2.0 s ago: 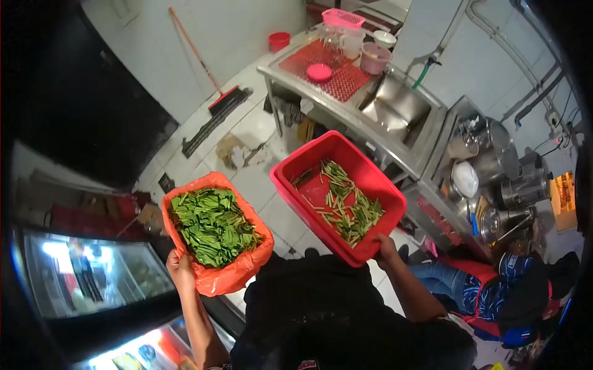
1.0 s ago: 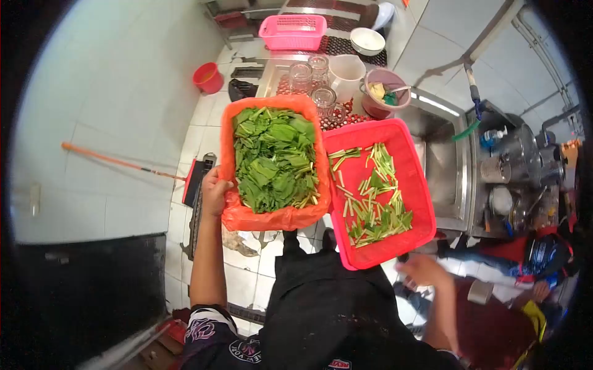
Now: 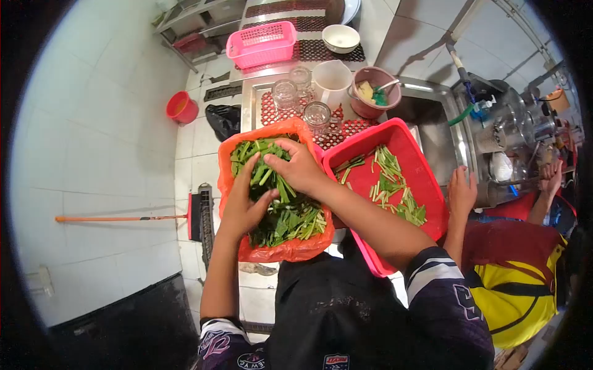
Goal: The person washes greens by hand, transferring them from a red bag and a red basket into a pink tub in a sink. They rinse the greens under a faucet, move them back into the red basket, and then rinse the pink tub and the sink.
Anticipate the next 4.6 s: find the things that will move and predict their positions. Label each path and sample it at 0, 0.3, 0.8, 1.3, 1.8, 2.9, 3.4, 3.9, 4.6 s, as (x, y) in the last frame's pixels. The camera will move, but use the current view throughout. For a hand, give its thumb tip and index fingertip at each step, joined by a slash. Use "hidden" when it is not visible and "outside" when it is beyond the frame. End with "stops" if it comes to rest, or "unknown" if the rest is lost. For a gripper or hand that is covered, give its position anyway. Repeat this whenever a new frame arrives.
handful of leafy greens: (271, 166) (256, 171) (373, 128) (419, 155) (411, 150) (415, 153) (415, 148) (415, 151) (419, 135)
blue faucet with green hose: (471, 100) (471, 100) (471, 100) (461, 113) (457, 111) stops
left hand: (269, 190)/(254, 156) (255, 199)/(248, 167) (274, 150)/(269, 131) (473, 121)/(467, 111) (436, 96)/(426, 92) (428, 142)/(427, 148) (423, 141)/(420, 141) (413, 147)/(408, 149) (417, 124)/(420, 126)
right hand: (265, 160)/(265, 149) (244, 176)/(252, 163) (376, 106)/(363, 103) (423, 141)/(421, 144) (414, 138)/(413, 139) (419, 144)/(417, 140) (419, 144)/(419, 139) (422, 144)/(421, 143) (418, 128)/(412, 128)

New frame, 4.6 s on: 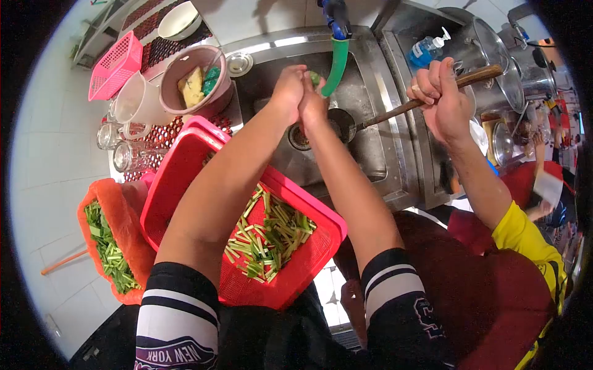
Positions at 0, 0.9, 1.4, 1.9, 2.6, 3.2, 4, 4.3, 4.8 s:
handful of leafy greens: (312, 83) (307, 117) (301, 112) (306, 107) (309, 134) (367, 145) (362, 140) stops
left hand: (299, 68)/(313, 68) (288, 138)/(279, 137) (270, 162)/(260, 161) (275, 160)/(263, 160) (279, 156)/(268, 154) (279, 158)/(267, 157) (279, 157)/(276, 144) (211, 191)/(211, 167) (231, 295)/(226, 282)
right hand: (305, 73)/(303, 75) (308, 99)/(312, 96) (310, 122)/(310, 111) (309, 104)/(307, 93) (300, 140)/(306, 132) (373, 137)/(372, 131) (304, 112)/(306, 116) (304, 166)/(303, 162) (334, 163)/(334, 160)

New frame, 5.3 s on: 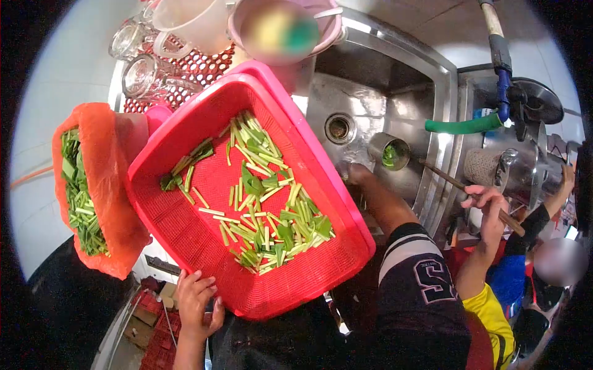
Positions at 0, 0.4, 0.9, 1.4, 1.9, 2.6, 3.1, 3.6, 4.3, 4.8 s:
small bunch of green leaves: hidden hidden hidden (322, 231) (287, 221) (289, 223) (296, 238) (419, 180) (379, 185) (380, 190)
left hand: (215, 297)/(214, 290) (191, 295)/(188, 292) (256, 203)/(261, 186) (296, 247)/(316, 234) (274, 213)/(280, 202) (264, 232)/(271, 220) (272, 248)/(277, 235) (417, 199)/(412, 189) (381, 199)/(376, 198) (390, 190)/(385, 181)
right hand: (352, 176)/(350, 170) (342, 180)/(344, 179) (326, 149)/(325, 152) (395, 208)/(393, 195) (318, 228)/(320, 223) (300, 218)/(305, 211) (302, 251)/(307, 239) (406, 196)/(413, 186) (422, 221)/(420, 213) (405, 235)/(406, 233)

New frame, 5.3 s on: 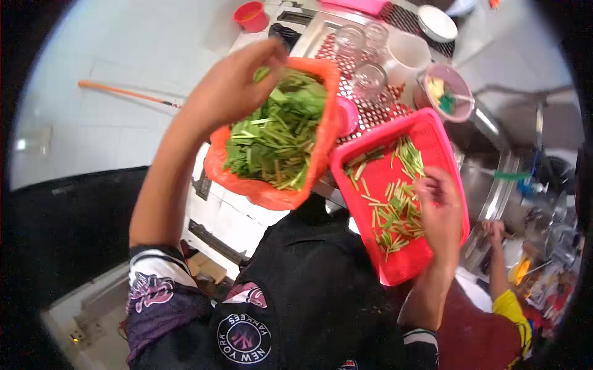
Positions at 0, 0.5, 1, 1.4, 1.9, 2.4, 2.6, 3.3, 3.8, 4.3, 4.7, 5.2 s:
red mesh basket: (397, 196) (397, 196) (397, 196) (397, 196) (400, 201) (403, 202) (411, 203) (189, 72) (177, 103) (174, 96) (170, 86) (169, 83)
handful of leafy greens: hidden (321, 99) (333, 95) (407, 135) (418, 200) (476, 215) (483, 225) (426, 193) (426, 176) (425, 158) stops
handful of chopped greens and stems: hidden hidden hidden hidden hidden hidden hidden hidden (308, 73) (290, 66) (301, 53) (326, 30)
left hand: (280, 71)/(279, 63) (244, 134)/(237, 107) (270, 100)/(274, 91) (280, 105)/(287, 77) (390, 158)/(397, 129) (386, 166)/(390, 156) (397, 170)/(398, 159) (80, 153)/(83, 145) (101, 146)/(103, 147) (103, 139)/(103, 138) (100, 137)/(101, 133) (96, 135)/(97, 130)
right hand: (418, 187)/(424, 172) (304, 123)/(315, 104) (290, 101)/(293, 87) (408, 141)/(415, 122) (435, 219)/(439, 207) (498, 221)/(501, 211) (506, 231)/(507, 220) (454, 206)/(457, 198) (299, 93)/(304, 61) (298, 70)/(297, 60) (307, 64)/(309, 46) (314, 51)/(333, 20)

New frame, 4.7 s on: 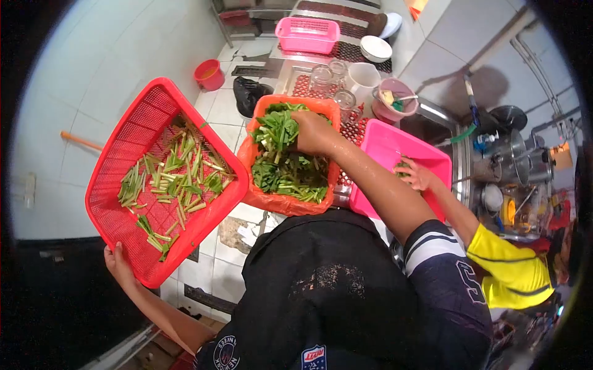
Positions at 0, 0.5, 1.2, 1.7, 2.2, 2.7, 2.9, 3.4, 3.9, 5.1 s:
red mesh basket: (165, 180) (165, 180) (167, 183) (168, 185) (173, 184) (177, 184) (210, 176) (242, 172) (272, 169) (272, 169)
pink plastic tub: (405, 169) (405, 169) (405, 169) (402, 186) (415, 170) (417, 163) (417, 159) (416, 155) (424, 156) (423, 158)
handful of chopped greens and stems: (278, 129) (304, 120) (404, 165) (421, 174) (421, 174) (421, 174) (421, 174) (421, 174) (421, 174) (438, 158)
left hand: (116, 242)/(115, 238) (113, 242)/(111, 237) (111, 242)/(111, 237) (112, 243)/(112, 240) (111, 244)/(112, 239) (114, 249)/(112, 243) (138, 241)/(136, 233) (184, 211)/(168, 205) (441, 175)/(423, 150) (416, 174)/(402, 148)
right hand: (288, 141)/(284, 123) (306, 152)/(310, 115) (406, 178)/(417, 165) (380, 236)/(383, 219) (419, 213)/(411, 206) (430, 205)/(424, 198) (431, 205)/(423, 198) (429, 199)/(423, 195) (421, 200)/(418, 194) (410, 172)/(410, 166)

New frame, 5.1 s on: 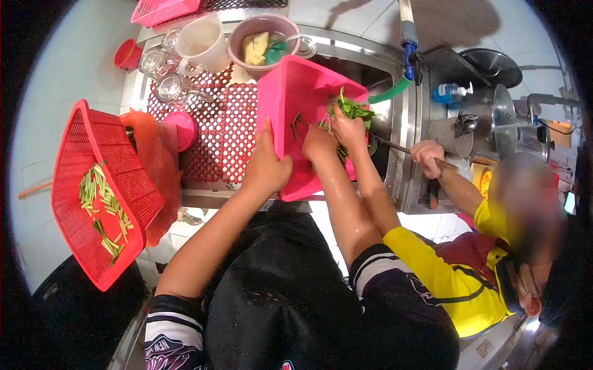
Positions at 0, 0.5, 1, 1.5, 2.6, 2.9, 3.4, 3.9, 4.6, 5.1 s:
red mesh basket: (105, 194) (105, 194) (105, 194) (105, 194) (105, 194) (105, 194) (105, 194) (105, 194) (120, 234) (293, 198)
pink plastic tub: (310, 128) (300, 135) (297, 148) (284, 165) (340, 131) (348, 117) (347, 127) (329, 123) (277, 137) (184, 169)
handful of chopped greens and stems: (338, 125) (298, 180) (298, 180) (298, 180) (298, 180) (298, 180) (298, 180) (298, 180) hidden hidden
left hand: (285, 157)/(262, 121) (258, 164)/(239, 133) (244, 173)/(233, 140) (230, 192)/(225, 161) (269, 182)/(255, 159) (247, 166)/(233, 143) (223, 226)/(214, 209) (165, 276)/(167, 269) (91, 289)/(81, 269) (146, 207)/(118, 163)
right hand: (311, 142)/(315, 132) (298, 173)/(303, 165) (297, 197)/(305, 204) (278, 216)/(290, 229) (382, 160)/(383, 147) (391, 135)/(392, 120) (388, 138)/(389, 125) (349, 136)/(350, 128) (193, 270)/(193, 203) (337, 266)/(353, 251)

